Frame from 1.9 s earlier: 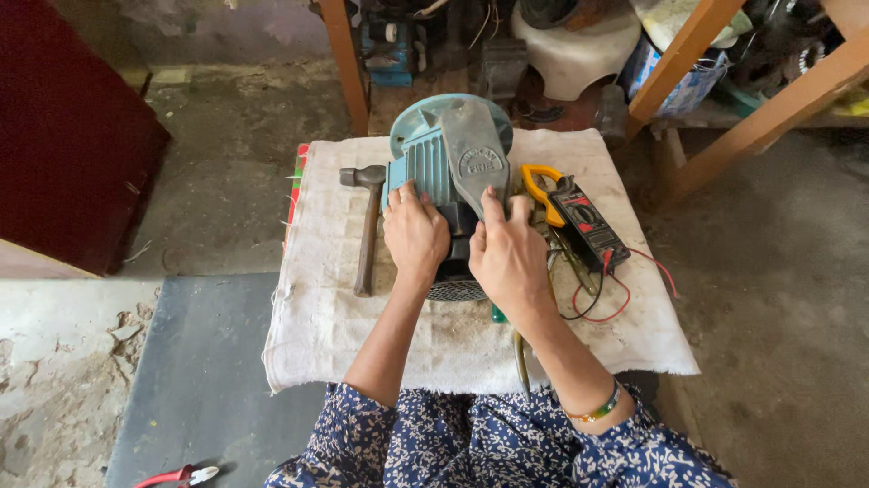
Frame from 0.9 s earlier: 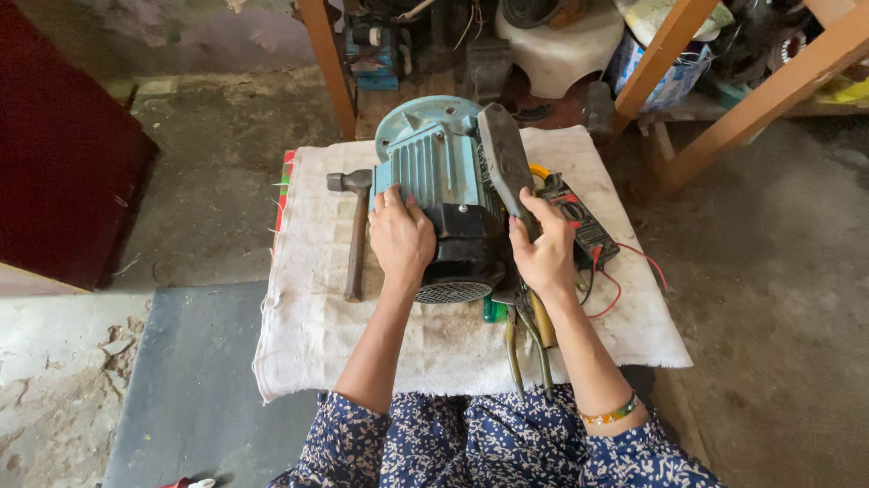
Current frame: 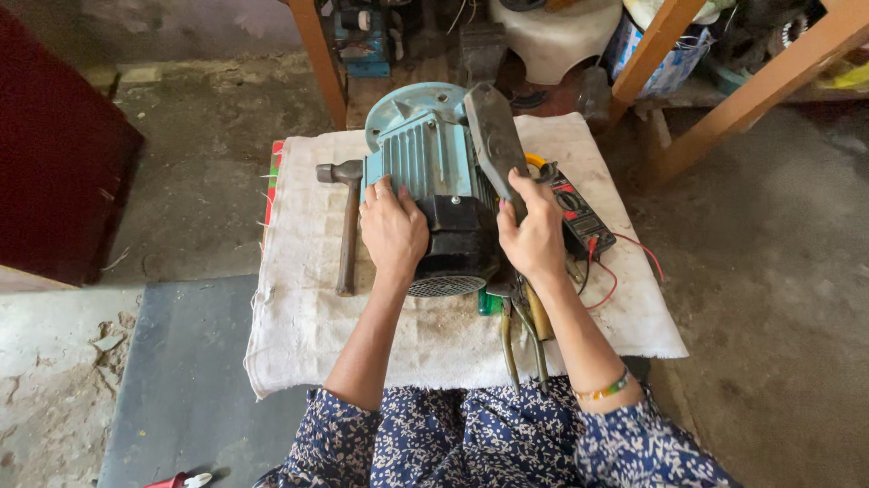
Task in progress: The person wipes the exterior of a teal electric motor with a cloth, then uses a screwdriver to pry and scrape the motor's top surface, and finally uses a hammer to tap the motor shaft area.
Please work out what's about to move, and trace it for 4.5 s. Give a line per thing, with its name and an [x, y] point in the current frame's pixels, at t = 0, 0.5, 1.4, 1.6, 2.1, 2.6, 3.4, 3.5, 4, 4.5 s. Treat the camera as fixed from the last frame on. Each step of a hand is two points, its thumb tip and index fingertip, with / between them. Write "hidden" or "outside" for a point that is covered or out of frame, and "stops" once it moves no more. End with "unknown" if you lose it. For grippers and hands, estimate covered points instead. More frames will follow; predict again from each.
grey wire brush: [498, 149] [497, 149] [509, 166] [509, 170] [502, 171] [504, 170] [559, 160] [534, 176] [499, 168] [499, 168]
left hand: [403, 191]/[389, 179] [408, 187]/[389, 180] [455, 193]/[387, 181] [454, 192]/[388, 182] [452, 192]/[385, 179] [454, 193]/[388, 182] [452, 194]/[389, 180] [454, 195]/[389, 181] [411, 187]/[373, 180] [206, 349]/[178, 358]
right hand: [506, 203]/[512, 171] [504, 204]/[512, 172] [513, 216]/[523, 196] [515, 222]/[521, 201] [513, 224]/[519, 201] [510, 217]/[517, 197] [560, 201]/[574, 178] [546, 211]/[554, 183] [515, 203]/[519, 181] [422, 227]/[449, 166]

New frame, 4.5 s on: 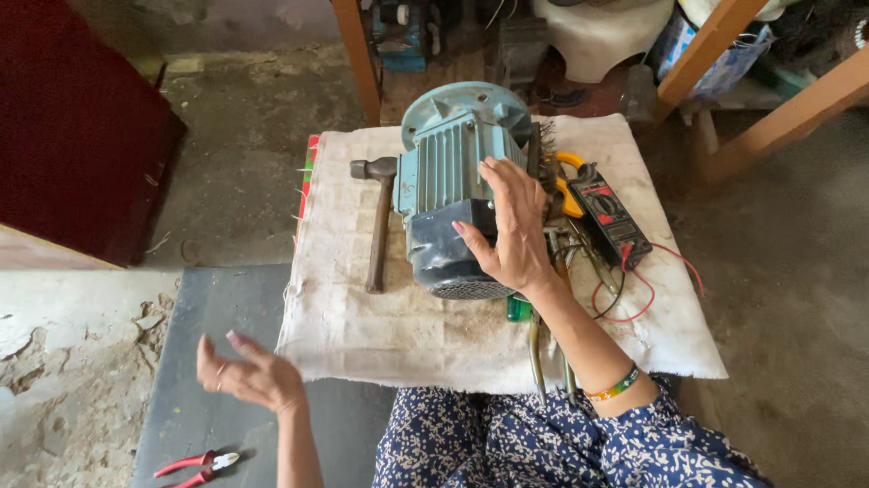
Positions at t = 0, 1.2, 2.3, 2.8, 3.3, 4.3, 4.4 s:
left hand: [234, 334]/[207, 341] [383, 383]/[373, 388] [376, 185]/[355, 173] [491, 109]/[461, 63] [477, 109]/[448, 67] [472, 120]/[449, 83] [473, 121]/[449, 83]
right hand: [455, 224]/[486, 162] [457, 228]/[478, 182] [653, 356]/[658, 358] [618, 365]/[619, 370] [727, 273]/[742, 267] [592, 177]/[605, 179] [592, 178]/[606, 179]

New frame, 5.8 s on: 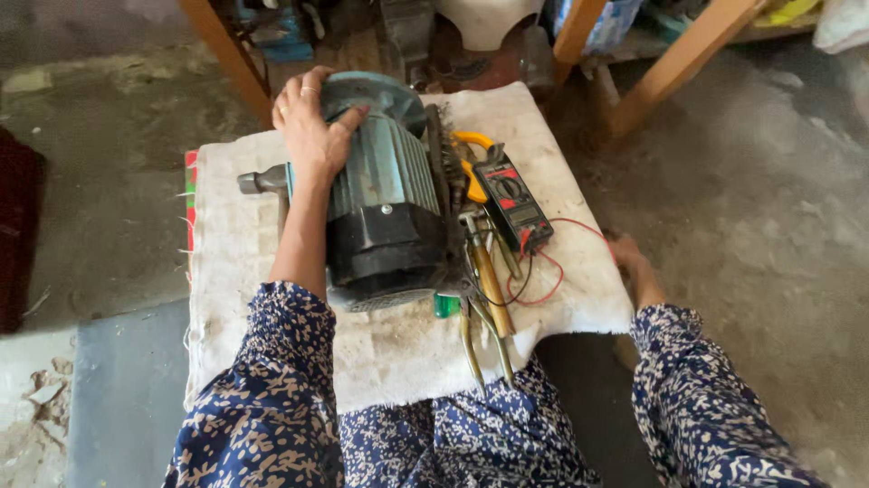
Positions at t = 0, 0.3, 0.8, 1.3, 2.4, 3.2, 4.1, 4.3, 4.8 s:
crumpled grey rag: hidden hidden [618, 224] [529, 124] [459, 184] [458, 174] [461, 170] [461, 168] [468, 176]
left hand: [362, 108]/[328, 69] [362, 109]/[327, 72] [345, 88]/[324, 75] [343, 89]/[321, 71] [343, 103]/[319, 77] [343, 102]/[320, 79] [351, 105]/[321, 80] stops
right hand: [607, 205]/[603, 213] [634, 222]/[636, 232] [676, 203]/[677, 215] [552, 98]/[561, 79] [403, 142]/[412, 138] [403, 170]/[404, 160] [376, 112]/[386, 110] [386, 155]/[390, 134] [402, 132]/[388, 121]

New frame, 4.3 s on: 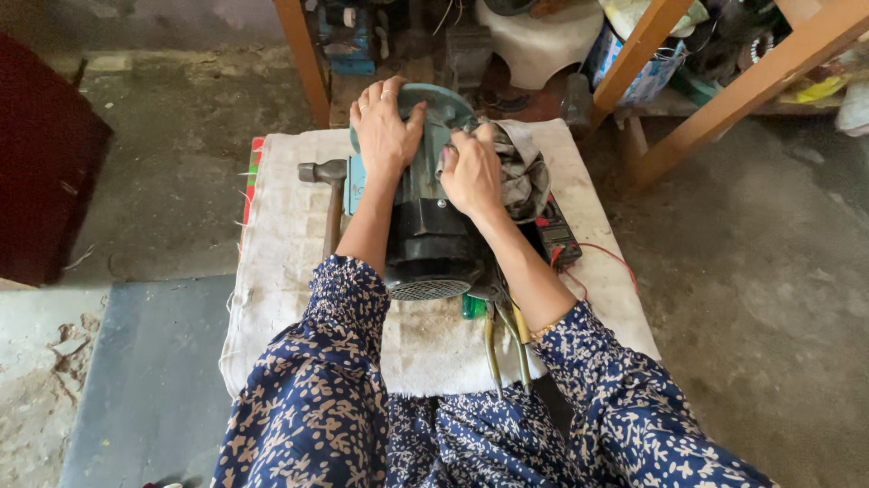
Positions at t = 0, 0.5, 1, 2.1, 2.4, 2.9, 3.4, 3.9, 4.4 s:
right hand: [448, 153]/[454, 136] [463, 137]/[452, 125] [446, 149]/[456, 143] [456, 143]/[455, 138] [466, 188]/[460, 175] [465, 137]/[471, 117] [455, 141]/[463, 139] [466, 169]/[470, 160] [457, 120]/[467, 94]

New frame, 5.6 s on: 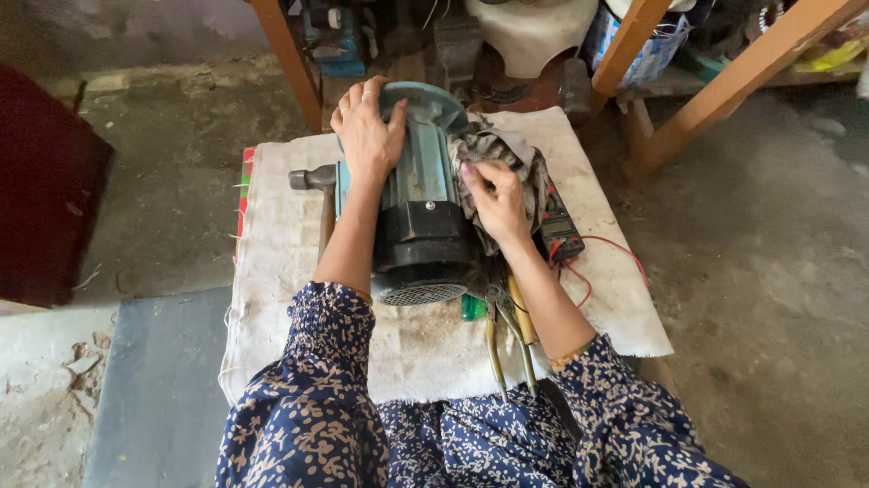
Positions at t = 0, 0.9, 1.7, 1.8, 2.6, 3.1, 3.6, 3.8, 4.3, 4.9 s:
crumpled grey rag: [508, 174] [512, 180] [509, 169] [506, 176] [517, 176] [506, 183] [461, 109] [466, 115] [468, 131] [368, 69]
teal electric motor: [413, 195] [411, 193] [413, 192] [411, 194] [414, 193] [418, 193] [424, 195] [423, 195] [424, 197] [426, 211]
left hand: [402, 104]/[381, 80] [402, 102]/[382, 80] [400, 102]/[381, 78] [400, 102]/[380, 78] [404, 102]/[384, 79] [380, 95]/[373, 75] [357, 82]/[361, 87] [373, 84]/[371, 84] [387, 86]/[370, 86] [369, 78]/[334, 48]
right hand: [462, 173]/[464, 171] [457, 172]/[458, 172] [453, 131]/[457, 122] [451, 136]/[455, 137] [460, 135]/[461, 129] [470, 166]/[475, 173] [385, 131]/[380, 107] [404, 133]/[399, 111] [431, 128]/[446, 114] [397, 75]/[377, 68]

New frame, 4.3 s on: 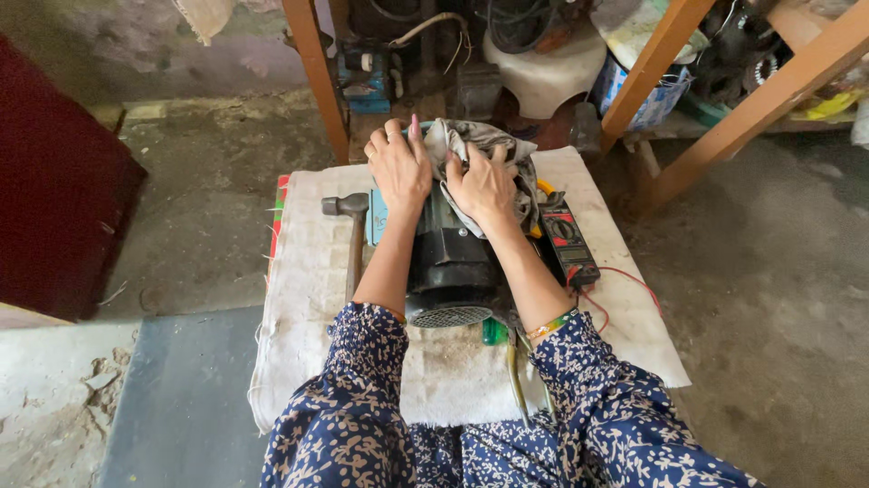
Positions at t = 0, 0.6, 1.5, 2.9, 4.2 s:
crumpled grey rag: [486, 165] [401, 109] [397, 179] [353, 230] [355, 230]
left hand: [414, 124]/[398, 123] [402, 117]/[370, 90] [421, 154]/[401, 145] [401, 178]/[398, 157] [416, 176]/[410, 171]
right hand: [453, 162]/[466, 150] [427, 114]/[408, 108] [453, 161]/[469, 155] [454, 165]/[464, 158] [454, 164]/[458, 164]

